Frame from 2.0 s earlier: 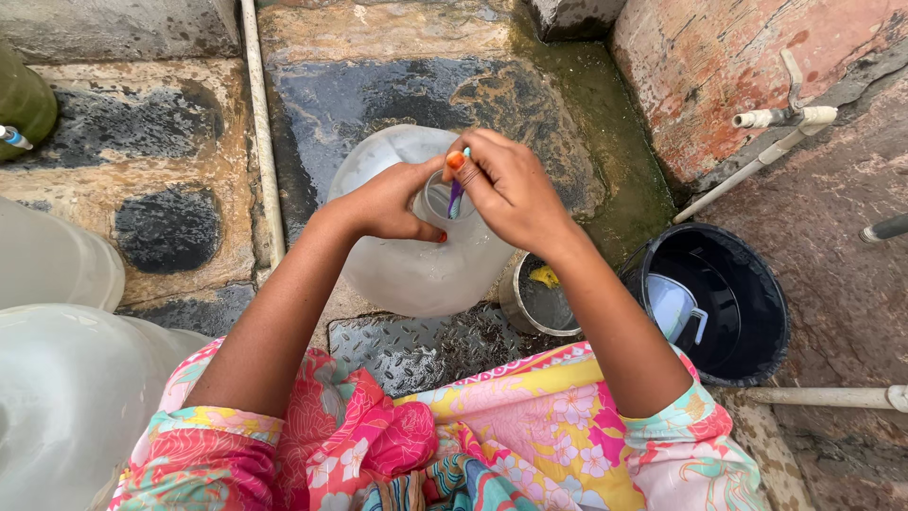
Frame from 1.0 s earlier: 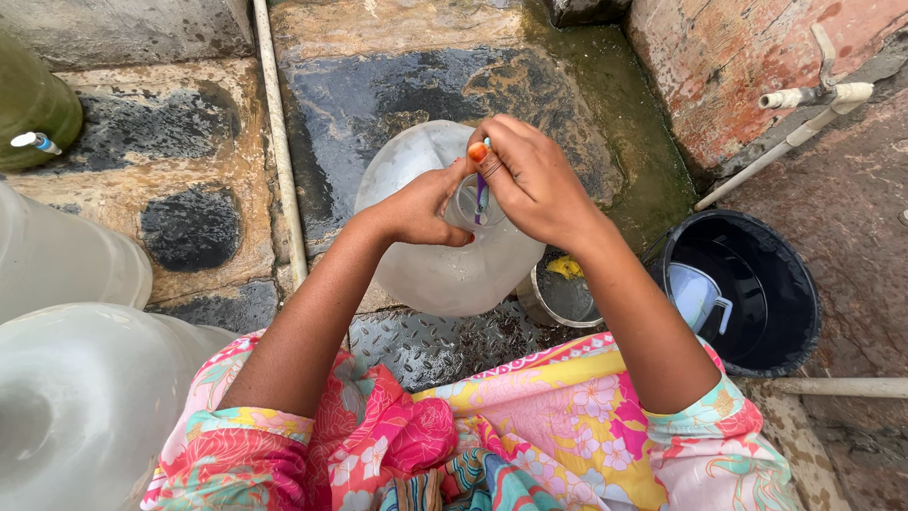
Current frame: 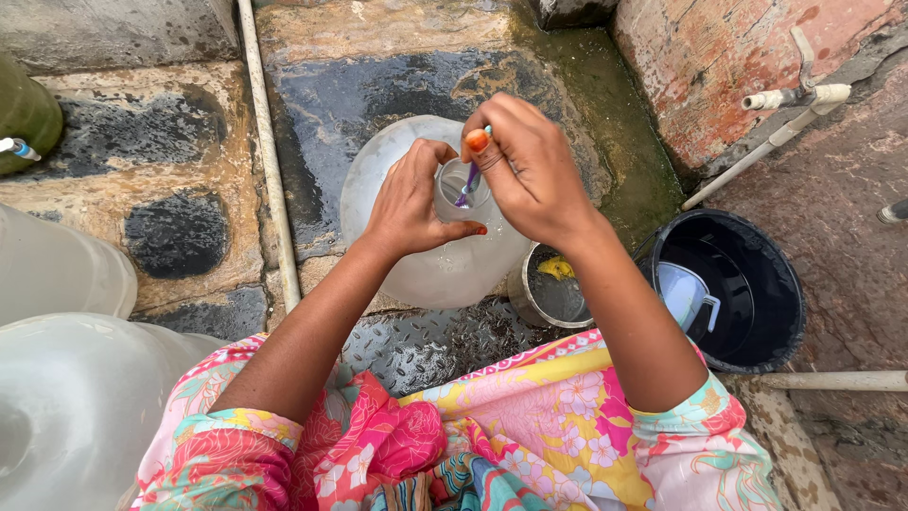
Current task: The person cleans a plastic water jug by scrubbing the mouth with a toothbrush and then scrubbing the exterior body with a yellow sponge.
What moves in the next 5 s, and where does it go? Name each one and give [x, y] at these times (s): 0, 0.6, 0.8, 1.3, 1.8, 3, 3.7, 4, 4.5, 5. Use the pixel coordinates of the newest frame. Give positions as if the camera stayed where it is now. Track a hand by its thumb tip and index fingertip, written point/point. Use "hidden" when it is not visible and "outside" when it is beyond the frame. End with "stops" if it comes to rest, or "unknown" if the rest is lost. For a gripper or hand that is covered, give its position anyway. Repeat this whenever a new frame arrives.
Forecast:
purple and teal toothbrush: [474, 173] [463, 167] [473, 177] [479, 182] [480, 154] [465, 158] [482, 199] [483, 206] [478, 172] [460, 171]
left hand: [481, 230]/[450, 156] [460, 234]/[457, 158] [462, 239]/[466, 163] [465, 242]/[471, 164] [472, 225]/[459, 144] [476, 200]/[444, 136] [464, 250]/[483, 174] [469, 252]/[485, 176] [490, 224]/[469, 162] [463, 226]/[464, 156]
right hand: [472, 137]/[482, 153] [487, 135]/[470, 144] [487, 137]/[481, 162] [473, 142]/[481, 159] [516, 100]/[497, 126] [496, 120]/[479, 132] [484, 174]/[484, 170] [472, 160]/[485, 166] [489, 122]/[491, 135] [472, 142]/[470, 145]

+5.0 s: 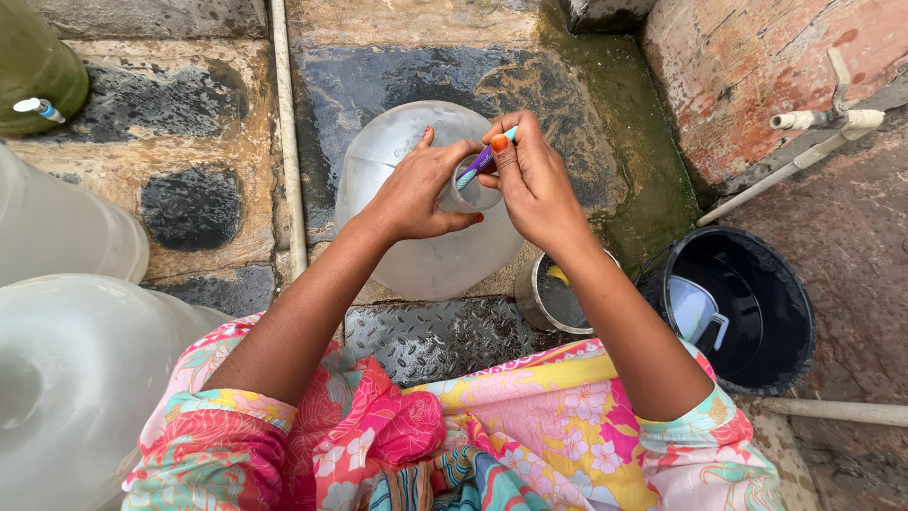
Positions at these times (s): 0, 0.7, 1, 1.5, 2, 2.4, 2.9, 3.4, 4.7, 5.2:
translucent plastic water jug: [433, 200] [447, 206] [446, 201] [454, 205] [448, 210] [447, 205] [455, 217] [449, 201] stops
purple and teal toothbrush: [478, 165] [472, 199] [485, 191] [482, 183] [484, 168] [486, 175] [473, 212] [483, 159] [516, 164] [509, 167]
left hand: [475, 221]/[482, 150] [476, 242]/[491, 196] [497, 226]/[482, 168] [484, 233]/[496, 155] [467, 236]/[485, 169] [463, 231]/[484, 163] [463, 245]/[484, 209] [492, 216]/[464, 139] [468, 236]/[491, 171] [466, 233]/[487, 171]
right hand: [493, 136]/[490, 139] [481, 196]/[479, 184] [486, 168]/[485, 161] [490, 157]/[485, 154] [499, 143]/[491, 140] [503, 142]/[488, 154] [487, 212]/[483, 203] [513, 125]/[501, 129] [539, 114]/[529, 133] [527, 124]/[524, 145]

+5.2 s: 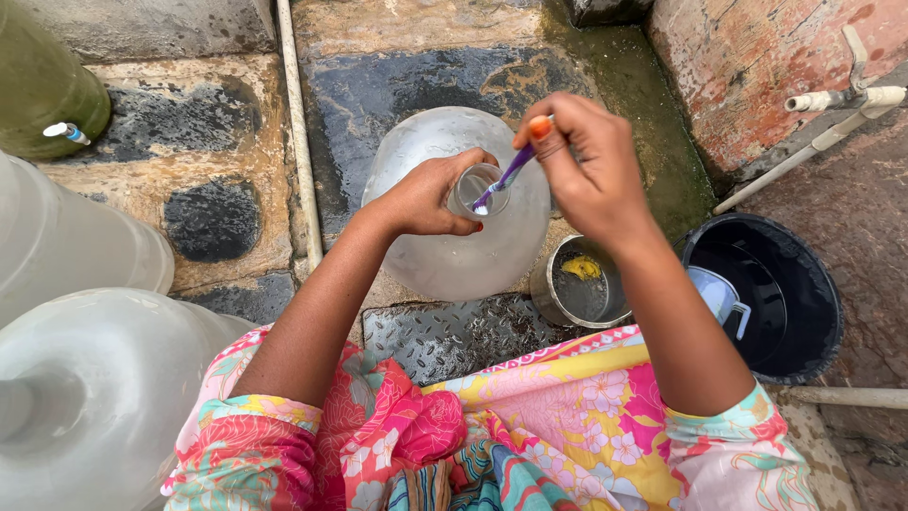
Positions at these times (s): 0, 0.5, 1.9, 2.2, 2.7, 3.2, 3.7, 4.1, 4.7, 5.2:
translucent plastic water jug: [455, 203] [456, 200] [443, 206] [440, 213] [440, 216] [443, 214] [446, 212] [450, 213] [449, 211] [456, 215]
purple and teal toothbrush: [514, 166] [512, 171] [480, 179] [515, 165] [526, 162] [514, 163] [513, 171] [480, 187] [491, 177] [489, 179]
left hand: [475, 233]/[494, 170] [472, 229]/[489, 172] [472, 225]/[488, 161] [465, 231]/[482, 166] [462, 237]/[485, 173] [465, 237]/[490, 173] [466, 234]/[491, 175] [468, 236]/[495, 168] [471, 235]/[497, 168] [496, 224]/[491, 161]
right hand: [530, 123]/[528, 143] [533, 123]/[527, 147] [489, 139]/[486, 148] [564, 120]/[548, 131] [577, 111]/[562, 123] [566, 103]/[549, 118] [546, 124]/[535, 136] [481, 156]/[480, 157] [496, 143]/[496, 149] [491, 152]/[495, 153]

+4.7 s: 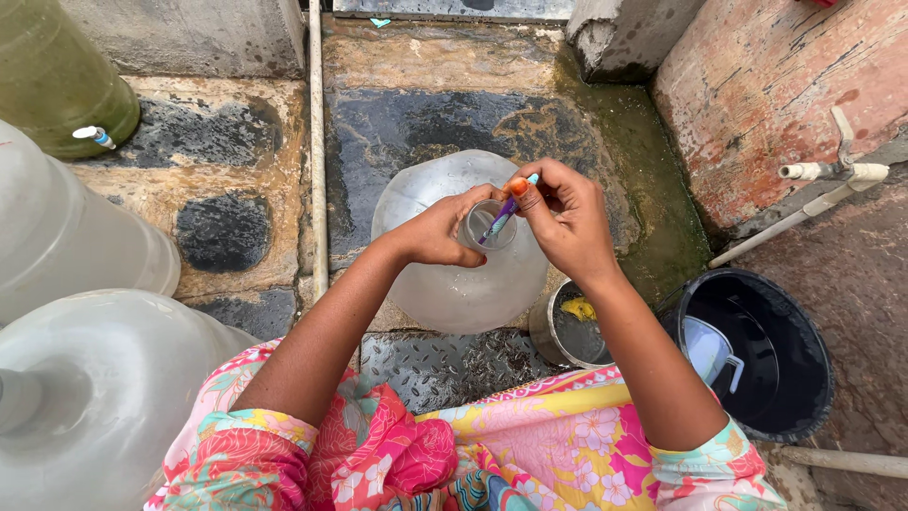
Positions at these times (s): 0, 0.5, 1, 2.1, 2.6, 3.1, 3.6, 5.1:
purple and teal toothbrush: [505, 213] [504, 214] [508, 209] [522, 197] [516, 201] [510, 208] [510, 211] [540, 204]
left hand: [480, 265]/[510, 204] [506, 256]/[505, 197] [501, 264]/[515, 189] [503, 264]/[517, 211] [502, 261]/[517, 201] [503, 260]/[521, 186] [502, 260]/[518, 190] [511, 243]/[498, 185]
right hand: [513, 182]/[512, 187] [507, 190]/[511, 190] [508, 182]/[512, 185] [540, 166]/[535, 167] [526, 167]/[521, 171] [515, 181]/[511, 182] [514, 186]/[513, 184] [561, 178]/[551, 185]

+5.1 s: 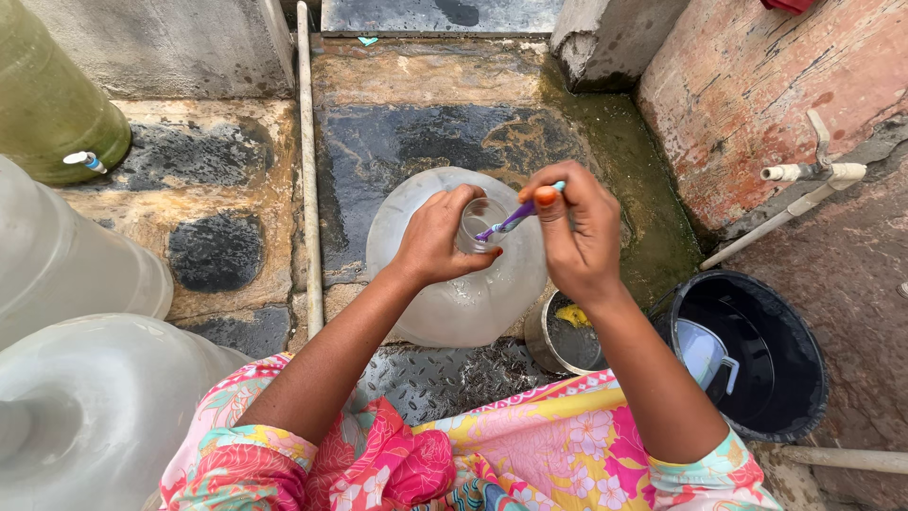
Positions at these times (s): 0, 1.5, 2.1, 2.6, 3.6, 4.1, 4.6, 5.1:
translucent plastic water jug: [457, 257] [453, 250] [467, 239] [484, 213] [470, 214] [461, 232] [454, 259] [441, 266]
purple and teal toothbrush: [518, 216] [573, 203] [587, 321] [605, 338] stops
yellow sponge: [572, 315] [572, 315] [572, 315] [565, 283] [564, 290] [575, 290] [559, 342] [500, 253]
left hand: [496, 254]/[482, 197] [479, 264]/[500, 211] [503, 252]/[521, 206] [509, 246]/[525, 205] [492, 237]/[503, 197] [489, 248]/[510, 197] [490, 269]/[510, 219] [497, 277]/[497, 217]
right hand: [538, 190]/[530, 197] [640, 169]/[615, 184] [610, 282]/[607, 289] [565, 309]/[566, 308] [565, 323]/[566, 311] [590, 303]/[595, 304] [569, 324]/[574, 322] [555, 241]/[563, 238]

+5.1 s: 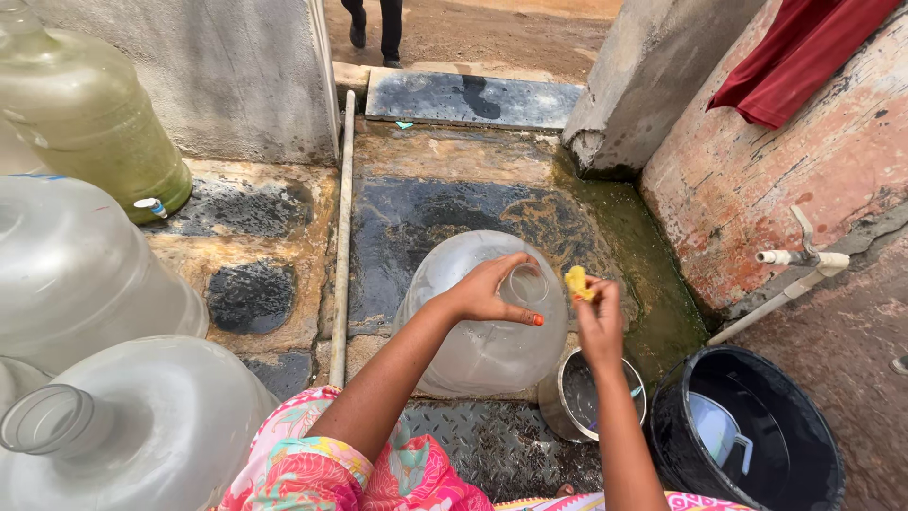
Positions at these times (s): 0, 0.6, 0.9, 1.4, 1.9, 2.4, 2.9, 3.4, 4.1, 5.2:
translucent plastic water jug: [482, 312] [482, 311] [484, 311] [487, 307] [485, 307] [482, 307] [483, 307] [482, 293] [459, 299] [433, 285]
yellow sponge: [579, 282] [534, 317] hidden hidden hidden hidden hidden [481, 299] [506, 229] [497, 243]
left hand: [534, 325]/[534, 273] [522, 296]/[521, 258] [519, 296]/[520, 256] [523, 295]/[520, 256] [526, 298]/[523, 257] [522, 294]/[521, 256] [518, 293]/[518, 255] [520, 273]/[509, 237] [446, 297]/[465, 256] [419, 259]/[398, 218]
right hand: [580, 298]/[588, 295] [518, 310]/[532, 281] [488, 310]/[526, 261] [479, 297]/[521, 252] [482, 300]/[529, 261] [480, 300]/[527, 260] [479, 298]/[522, 269] [416, 349]/[456, 292] [504, 251]/[485, 225] [494, 290]/[503, 239]

